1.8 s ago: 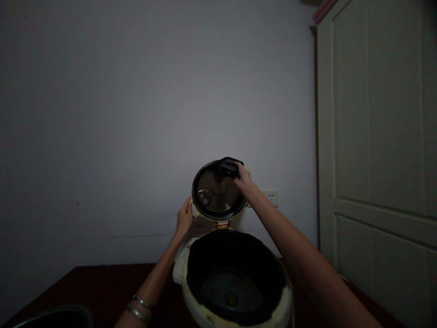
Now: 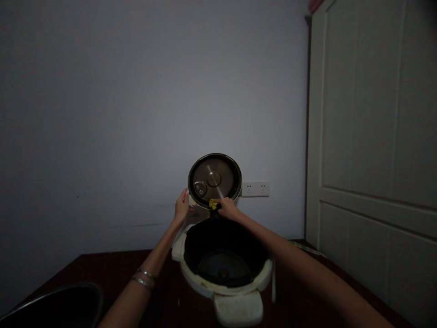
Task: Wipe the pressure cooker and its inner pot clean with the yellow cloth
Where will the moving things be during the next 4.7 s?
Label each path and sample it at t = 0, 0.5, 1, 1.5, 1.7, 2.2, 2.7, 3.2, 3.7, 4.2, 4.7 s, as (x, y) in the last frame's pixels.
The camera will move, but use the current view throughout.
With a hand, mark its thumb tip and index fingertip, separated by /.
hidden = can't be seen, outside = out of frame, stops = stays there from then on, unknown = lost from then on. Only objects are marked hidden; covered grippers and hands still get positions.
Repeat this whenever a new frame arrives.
yellow cloth with dark backing: (215, 206) (198, 193) (226, 199) (235, 192) (238, 189) (206, 181) (203, 202) (215, 174) (196, 175) (204, 170) (228, 153)
right hand: (222, 208)/(213, 202) (209, 200)/(196, 193) (224, 208)/(222, 210) unknown

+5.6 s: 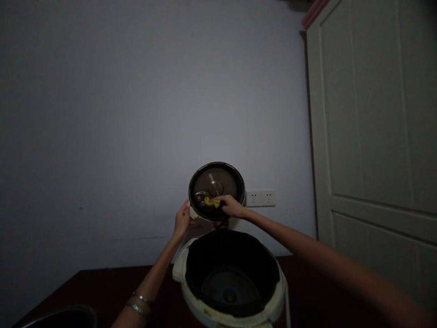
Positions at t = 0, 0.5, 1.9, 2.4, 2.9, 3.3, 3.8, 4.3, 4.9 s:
yellow cloth with dark backing: (214, 202) (196, 177) (218, 164) (235, 207) (212, 195) (191, 201) (213, 220) (202, 209) (204, 218)
left hand: (191, 204)/(189, 200) (191, 205)/(188, 200) (191, 204)/(189, 200) (191, 205)/(190, 199) (184, 206)/(187, 203) (182, 211)/(190, 206) stops
right hand: (224, 208)/(208, 202) (202, 191)/(185, 179) (218, 178)/(212, 179) (237, 219)/(223, 215) (217, 205)/(205, 197) (193, 215)/(183, 208) (212, 230)/(208, 232) (201, 225)/(195, 225) (213, 225)/(198, 223)

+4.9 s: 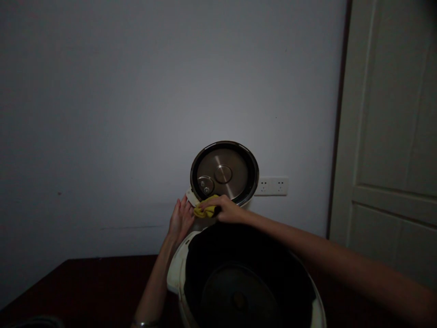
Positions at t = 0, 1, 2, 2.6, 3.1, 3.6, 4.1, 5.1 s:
yellow cloth with dark backing: (207, 208) (255, 217) (248, 218) (275, 232) (290, 241) outside outside (175, 262)
white and brown pressure cooker with hinged lid: (244, 275) (244, 278) (243, 279) (241, 281) (242, 302) stops
left hand: (182, 199)/(190, 191) (182, 199)/(190, 192) (183, 198)/(190, 192) (187, 197)/(190, 190) (184, 211)/(184, 206) (180, 226)/(183, 220) (189, 259)/(200, 251) (169, 275)/(183, 259)
right hand: (218, 216)/(200, 214) (261, 220)/(258, 223) (256, 227)/(245, 227) (292, 246)/(270, 240) (301, 257)/(279, 246) outside/(318, 327) outside unknown

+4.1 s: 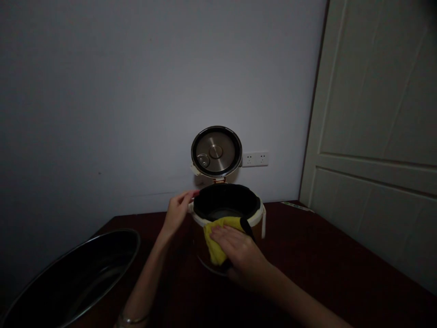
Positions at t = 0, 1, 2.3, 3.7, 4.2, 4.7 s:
yellow cloth with dark backing: (224, 237) (187, 199) (191, 282) stops
left hand: (193, 191)/(199, 192) (184, 207)/(191, 201) (188, 256)/(193, 226) (193, 146)/(196, 163) (190, 161)/(197, 170) (195, 187)/(198, 177)
right hand: (228, 261)/(208, 238) (269, 228)/(257, 224) (265, 163)/(259, 159) (244, 139)/(241, 156) (254, 156)/(246, 167) (258, 182)/(249, 178)

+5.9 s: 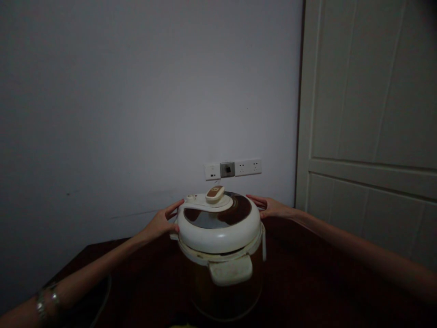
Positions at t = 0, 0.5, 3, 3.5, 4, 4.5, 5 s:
yellow cloth with dark backing: (182, 326) (182, 326) (182, 326) (182, 326) (182, 326) (182, 326) outside
white and brown pressure cooker with hinged lid: (221, 250) (220, 249) (216, 242) (210, 240) (211, 239) (210, 246) (212, 248)

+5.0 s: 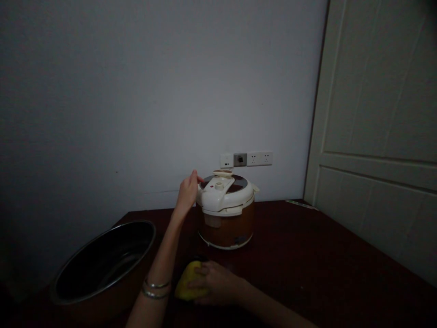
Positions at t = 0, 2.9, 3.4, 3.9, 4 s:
yellow cloth with dark backing: (191, 282) hidden (257, 217) (254, 211) (253, 219)

